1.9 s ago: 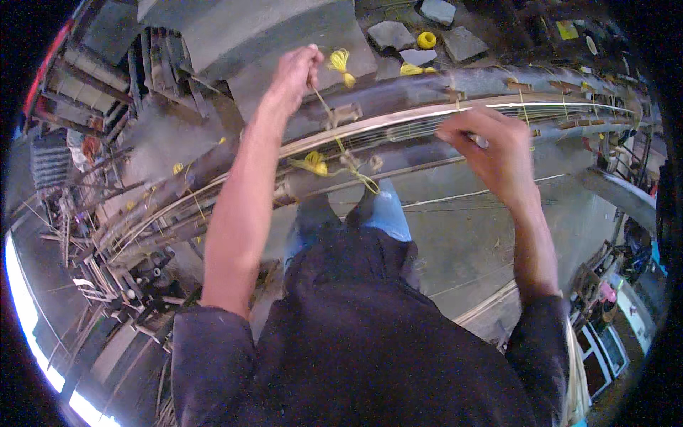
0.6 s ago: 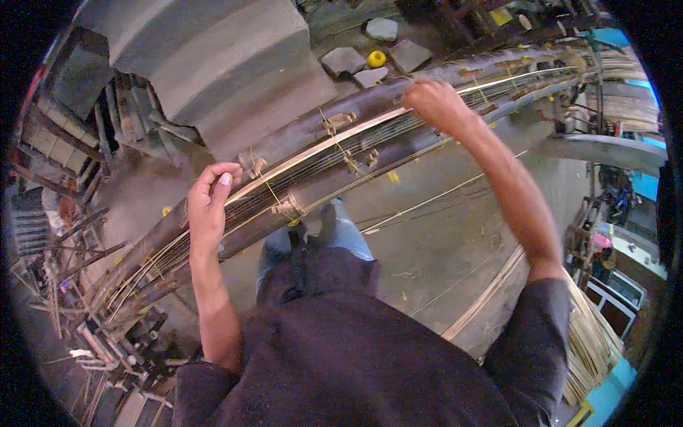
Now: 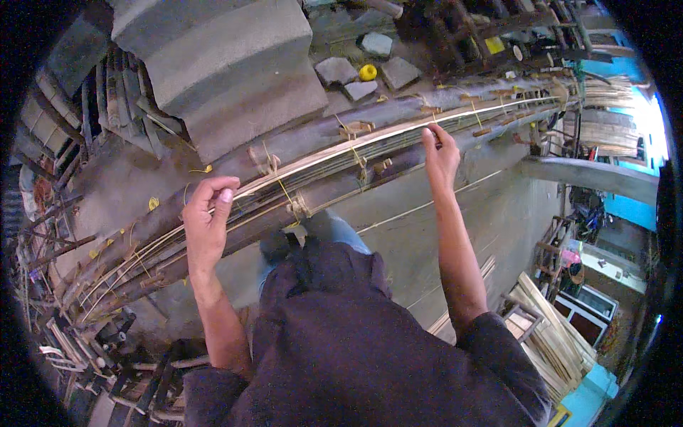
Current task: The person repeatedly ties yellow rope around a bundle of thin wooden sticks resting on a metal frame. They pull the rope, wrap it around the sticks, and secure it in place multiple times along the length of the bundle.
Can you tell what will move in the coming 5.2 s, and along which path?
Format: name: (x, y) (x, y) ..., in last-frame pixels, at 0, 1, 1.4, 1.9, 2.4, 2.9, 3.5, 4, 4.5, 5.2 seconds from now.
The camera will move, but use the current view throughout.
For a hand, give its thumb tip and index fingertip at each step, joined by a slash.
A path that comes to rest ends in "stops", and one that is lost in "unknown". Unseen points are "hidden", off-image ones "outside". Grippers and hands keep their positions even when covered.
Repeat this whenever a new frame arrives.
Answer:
yellow rope bundle: hidden (297, 171) (280, 245) (256, 115) (328, 252) (269, 190) hidden hidden (312, 227) (312, 227)
yellow rope bundle: hidden hidden hidden hidden (218, 227) (265, 171) (328, 110) stops
yellow rope bundle: hidden hidden hidden hidden hidden hidden hidden (129, 178) (207, 299) (209, 274)
yellow rope bundle: hidden (203, 171) (203, 171) (203, 171) (203, 171) (203, 171) (203, 171) (203, 171) (175, 186) hidden
left hand: (228, 187)/(232, 183) (272, 196)/(267, 171) (276, 195)/(274, 175) (278, 187)/(272, 177) (262, 187)/(263, 187) (256, 100)/(250, 113) (191, 169)/(194, 151) (203, 212)/(202, 211) (183, 223)/(190, 225) (100, 240)/(106, 231)
right hand: (425, 129)/(427, 127) (289, 218)/(297, 188) (318, 235)/(324, 233) (253, 192)/(245, 187) (249, 206)/(260, 209) (308, 189)/(300, 182) (231, 279)/(232, 268) (157, 174)/(167, 160) (200, 294)/(208, 290) (201, 309)/(202, 311)

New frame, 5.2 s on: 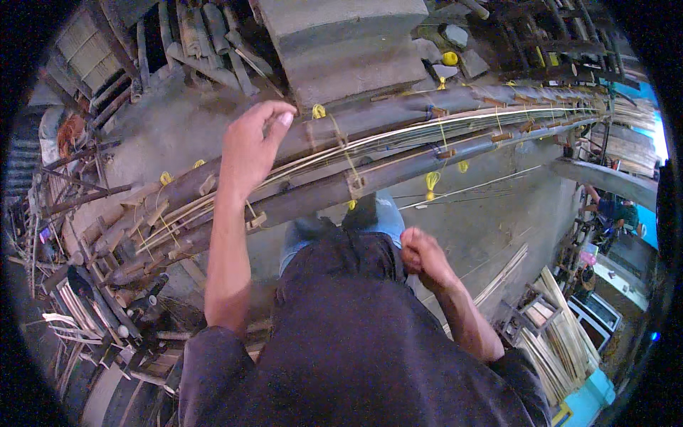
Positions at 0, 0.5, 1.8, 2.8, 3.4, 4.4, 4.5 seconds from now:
yellow rope bundle: (318, 111) (318, 111) (203, 20) hidden hidden hidden hidden
yellow rope bundle: (351, 204) (257, 155) (363, 197) (344, 207) stops
yellow rope bundle: (198, 164) (198, 164) hidden hidden (223, 28) hidden hidden
left hand: (290, 113)/(289, 108) (341, 155)/(337, 145) (205, 16)/(210, 25) (211, 218)/(221, 200) (188, 181)/(214, 187) (127, 189)/(146, 188) (150, 220)/(159, 214)
right hand: (402, 226)/(401, 231) (284, 201)/(270, 194) (381, 189)/(382, 183) (281, 247)/(276, 237) (182, 92)/(215, 80) (226, 294)/(219, 266) (207, 270)/(209, 261)

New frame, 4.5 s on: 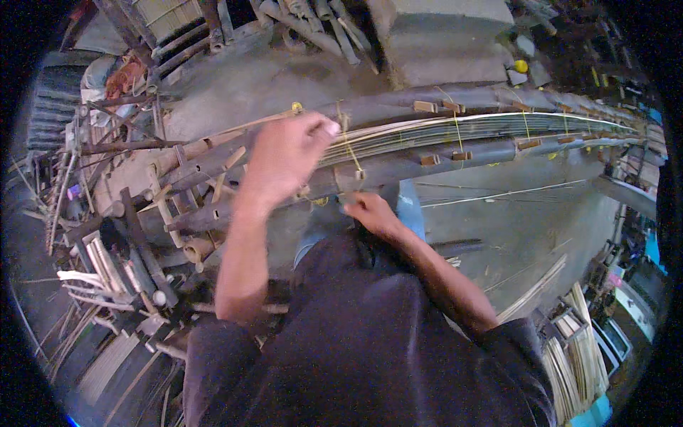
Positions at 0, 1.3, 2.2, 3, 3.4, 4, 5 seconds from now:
yellow rope bundle: (297, 108) (343, 72) (334, 94) hidden hidden hidden hidden
yellow rope bundle: hidden hidden (288, 112) (234, 34) (269, 80) (259, 118) hidden
yellow rope bundle: hidden hidden hidden (254, 108) (268, 260) (330, 208) (330, 208)
left hand: (331, 130)/(328, 132) (332, 62)/(333, 71) (252, 149)/(250, 143) (294, 156)/(292, 155) (295, 96)/(295, 110) (272, 70)/(268, 71) (516, 359)/(521, 345)
right hand: (355, 216)/(353, 207) (411, 121)/(405, 113) (340, 257)/(330, 243) (270, 47)/(264, 67) (281, 240)/(293, 240) (320, 150)/(317, 143) (437, 224)/(434, 221)

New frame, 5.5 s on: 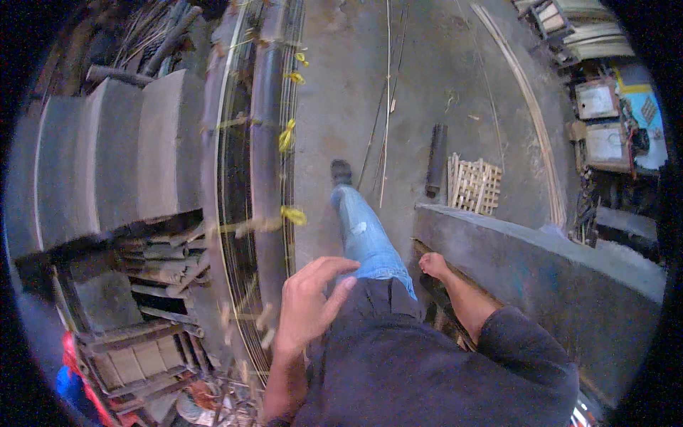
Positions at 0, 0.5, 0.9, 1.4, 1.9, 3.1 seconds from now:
long thin bamboo strip: (387, 112) (387, 112) (385, 99) (421, 13) (238, 29) outside
left hand: (349, 281)/(351, 264) (312, 64)/(302, 65) (317, 71)/(307, 65) (420, 173)/(404, 160) (259, 248)/(269, 244) (216, 20)/(213, 26)
right hand: (419, 264)/(420, 266) (391, 147)/(396, 150) (392, 172)/(396, 174) (419, 35)/(420, 39) (345, 156)/(348, 150) (381, 66)/(382, 71)

